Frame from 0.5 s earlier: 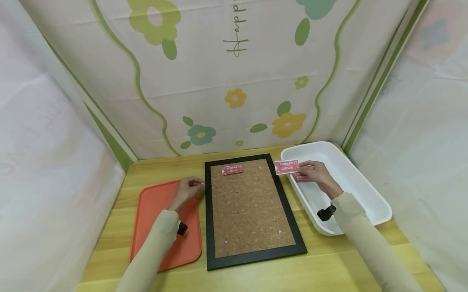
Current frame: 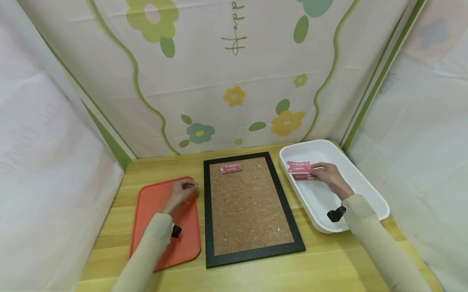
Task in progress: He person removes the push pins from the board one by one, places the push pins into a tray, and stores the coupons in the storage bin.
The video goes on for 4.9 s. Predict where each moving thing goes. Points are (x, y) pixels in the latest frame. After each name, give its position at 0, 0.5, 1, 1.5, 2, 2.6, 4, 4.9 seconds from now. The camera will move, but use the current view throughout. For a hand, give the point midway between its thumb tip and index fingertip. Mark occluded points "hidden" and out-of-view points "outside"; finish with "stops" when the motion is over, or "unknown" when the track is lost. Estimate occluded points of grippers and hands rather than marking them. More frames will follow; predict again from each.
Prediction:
pink coupon: (299, 167) (302, 173) (303, 179) stops
small push pin: (196, 186) (190, 190) (186, 194) (184, 198) (181, 199) (181, 200) hidden hidden
left hand: (196, 187) (190, 191) (185, 197) (183, 199) (179, 201) (179, 201) (198, 177) (218, 170)
right hand: (312, 169) (318, 174) (317, 180) (316, 181) (320, 180) (317, 175) (270, 161) (254, 167)

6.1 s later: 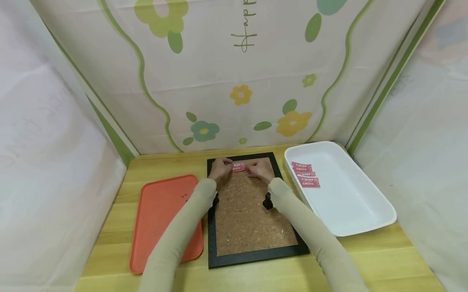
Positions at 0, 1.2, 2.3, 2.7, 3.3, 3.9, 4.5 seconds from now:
left hand: (233, 164) (233, 164) (235, 165) (235, 165) (231, 166) (228, 167) (223, 166)
right hand: (245, 167) (245, 168) (245, 169) (246, 169) (244, 169) (248, 168) (255, 166)

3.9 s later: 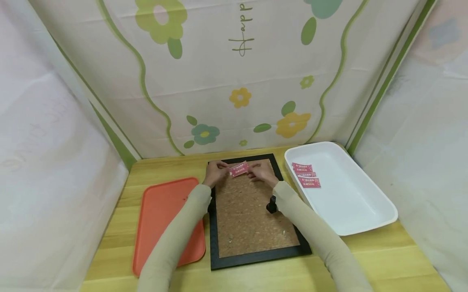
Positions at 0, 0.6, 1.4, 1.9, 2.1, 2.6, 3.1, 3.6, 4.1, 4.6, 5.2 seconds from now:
pink coupon: (238, 170) (245, 167) (264, 164) (280, 163) (286, 164) (297, 166) (306, 171) (309, 177) (311, 182) (312, 187) (314, 189)
small push pin: (227, 167) (224, 167) (205, 179) (196, 185) (192, 188) (189, 193) (187, 200) (186, 204) (185, 207) stops
left hand: (228, 168) (223, 168) (206, 179) (194, 186) (192, 188) (188, 195) (186, 202) (183, 207) (183, 210) stops
right hand: (248, 169) (256, 167) (277, 165) (294, 165) (300, 165) (311, 168) (319, 174) (325, 180) (324, 186) (325, 191) (326, 193)

